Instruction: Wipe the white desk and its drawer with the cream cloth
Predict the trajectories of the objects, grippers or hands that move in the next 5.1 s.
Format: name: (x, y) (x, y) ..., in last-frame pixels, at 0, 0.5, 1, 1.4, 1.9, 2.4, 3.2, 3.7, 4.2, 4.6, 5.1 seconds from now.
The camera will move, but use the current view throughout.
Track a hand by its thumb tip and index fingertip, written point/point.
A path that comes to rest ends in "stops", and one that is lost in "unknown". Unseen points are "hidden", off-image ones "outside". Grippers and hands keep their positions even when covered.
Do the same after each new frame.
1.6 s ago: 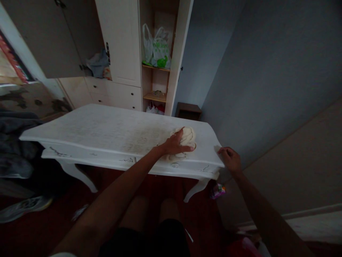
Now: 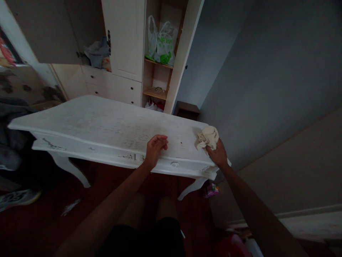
cream cloth: (207, 138) (208, 138) (209, 137) (209, 138) (209, 138) (209, 137) (209, 138) (212, 145) (196, 183) (191, 179) (178, 174)
white desk drawer: (175, 164) (175, 164) (176, 166) (176, 172) (176, 188) (174, 196) (174, 203) stops
left hand: (166, 142)/(167, 140) (169, 163)/(174, 170) (174, 164)/(179, 168) (174, 179)/(180, 185) (178, 212)/(182, 220) (177, 230)/(180, 238) (177, 246)/(179, 252) (177, 249)/(176, 250) (176, 249)/(177, 253) (178, 248)/(179, 253) (177, 247)/(181, 253)
right hand: (207, 146)/(210, 137) (207, 146)/(212, 137) (207, 146)/(212, 138) (207, 145)/(212, 137) (207, 146)/(212, 137) (207, 146)/(212, 138) (207, 146)/(213, 138) (212, 150)/(215, 143) (202, 193)/(203, 183) (188, 178)/(198, 172) (178, 165)/(184, 166)

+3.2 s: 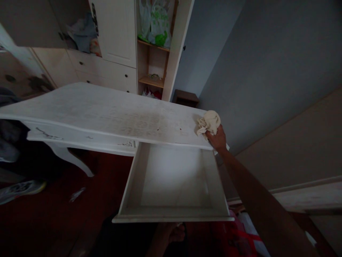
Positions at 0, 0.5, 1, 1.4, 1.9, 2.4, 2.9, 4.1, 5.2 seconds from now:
cream cloth: (208, 123) (211, 130) (195, 166) (190, 163) (178, 159) (154, 155) (152, 168) (199, 199) (190, 161)
right hand: (206, 131)/(212, 123) (211, 134)/(214, 128) (201, 174)/(202, 166) (188, 162)/(197, 156) (178, 151)/(183, 151) (151, 153)/(156, 149) (144, 171)/(143, 164) (206, 203)/(192, 201) (198, 154)/(197, 154)

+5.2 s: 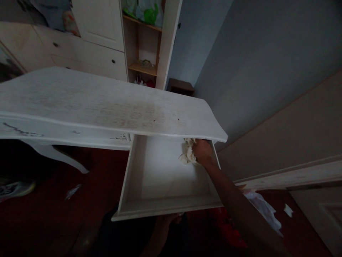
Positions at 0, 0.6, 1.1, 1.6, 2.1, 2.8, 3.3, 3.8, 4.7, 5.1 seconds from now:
cream cloth: (189, 151) (154, 150) (143, 161) (133, 194) (152, 204) (194, 186) (192, 157) (177, 147) (139, 174) (138, 196)
white desk drawer: (169, 177) (176, 177) (178, 178) (179, 175) (177, 176) (170, 176) (169, 176) (168, 176) (175, 174) (177, 175)
left hand: (180, 210)/(178, 212) (179, 211)/(180, 217) (179, 213)/(181, 219) (178, 210)/(179, 221) (179, 209)/(179, 219) (177, 211)/(178, 220) (178, 210)/(178, 218) (177, 208)/(180, 214) stops
right hand: (196, 144)/(195, 144) (156, 143)/(154, 142) (144, 149)/(142, 140) (143, 196)/(121, 196) (160, 211)/(146, 218) (203, 188)/(195, 178) (199, 155)/(197, 151) (184, 144)/(181, 139) (141, 168)/(135, 164) (144, 192)/(139, 193)

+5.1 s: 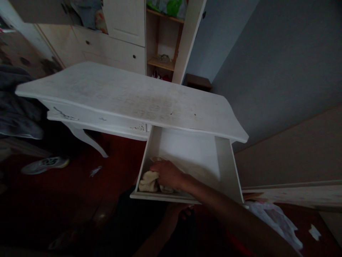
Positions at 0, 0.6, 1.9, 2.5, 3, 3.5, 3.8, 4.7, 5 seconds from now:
cream cloth: (151, 181) (207, 188) (220, 179) (170, 185) (153, 170) (171, 165) (176, 164) (159, 153) (166, 149)
white desk drawer: (188, 168) (187, 169) (179, 169) (187, 168) (191, 169) stops
left hand: (187, 203)/(190, 205) (187, 204)/(191, 208) (189, 202)/(188, 205) (188, 195)/(189, 201) (189, 201)/(190, 207) stops
right hand: (157, 179)/(152, 179) (211, 184)/(205, 186) (240, 190)/(222, 180) (170, 197)/(167, 194) (147, 154)/(153, 160) (174, 154)/(169, 142) (187, 190)/(173, 157) (155, 153)/(156, 136) (167, 149)/(167, 136)

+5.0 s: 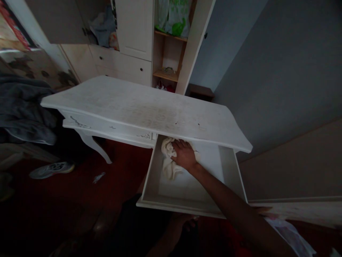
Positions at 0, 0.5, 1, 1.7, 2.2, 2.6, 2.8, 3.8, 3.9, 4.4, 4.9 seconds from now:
cream cloth: (170, 157) (205, 162) (210, 192) (209, 116) (207, 120) (212, 122) stops
white desk drawer: (193, 180) (191, 177) (191, 178) (191, 178) (193, 177) (192, 176) (191, 175) (192, 171) (191, 169) (191, 152) (189, 146)
left hand: (193, 213)/(196, 216) (192, 213)/(195, 217) (192, 214)/(195, 219) (191, 212)/(193, 215) (187, 213)/(186, 213) (189, 214)/(192, 217) (190, 213)/(192, 218) (195, 198)/(200, 202) (194, 191)/(200, 196) (188, 157)/(195, 164) (189, 143)/(193, 145)
right hand: (172, 157)/(171, 144) (209, 161)/(209, 152) (218, 196)/(210, 190) (215, 121)/(212, 114) (212, 127)/(214, 113) (234, 128)/(233, 123) (230, 127)/(229, 125) (229, 130)/(226, 133) (229, 130)/(226, 133) (230, 130)/(227, 131) (230, 129)/(227, 130)

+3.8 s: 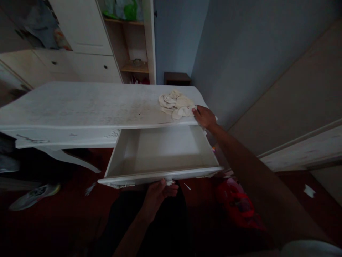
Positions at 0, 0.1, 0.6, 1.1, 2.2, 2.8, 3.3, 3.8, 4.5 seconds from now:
cream cloth: (177, 105) (177, 105) (177, 105) (177, 105) (177, 105) (177, 105) (169, 107) (126, 146) (152, 145)
white desk drawer: (162, 156) (161, 154) (162, 139) (161, 134) stops
left hand: (164, 180)/(173, 182) (164, 174)/(173, 177) (160, 145)/(168, 149) (161, 131)/(165, 132) (158, 125)/(158, 133) (114, 100)/(119, 106) (113, 100)/(118, 106) (113, 100)/(119, 106) (110, 99)/(116, 105)
right hand: (193, 109)/(193, 113) (193, 109)/(193, 113) (194, 108)/(194, 110) (194, 108)/(194, 110) (194, 108)/(194, 110) (195, 103)/(198, 102) (165, 108)/(170, 99) (136, 150)/(127, 141) (160, 148)/(153, 144)

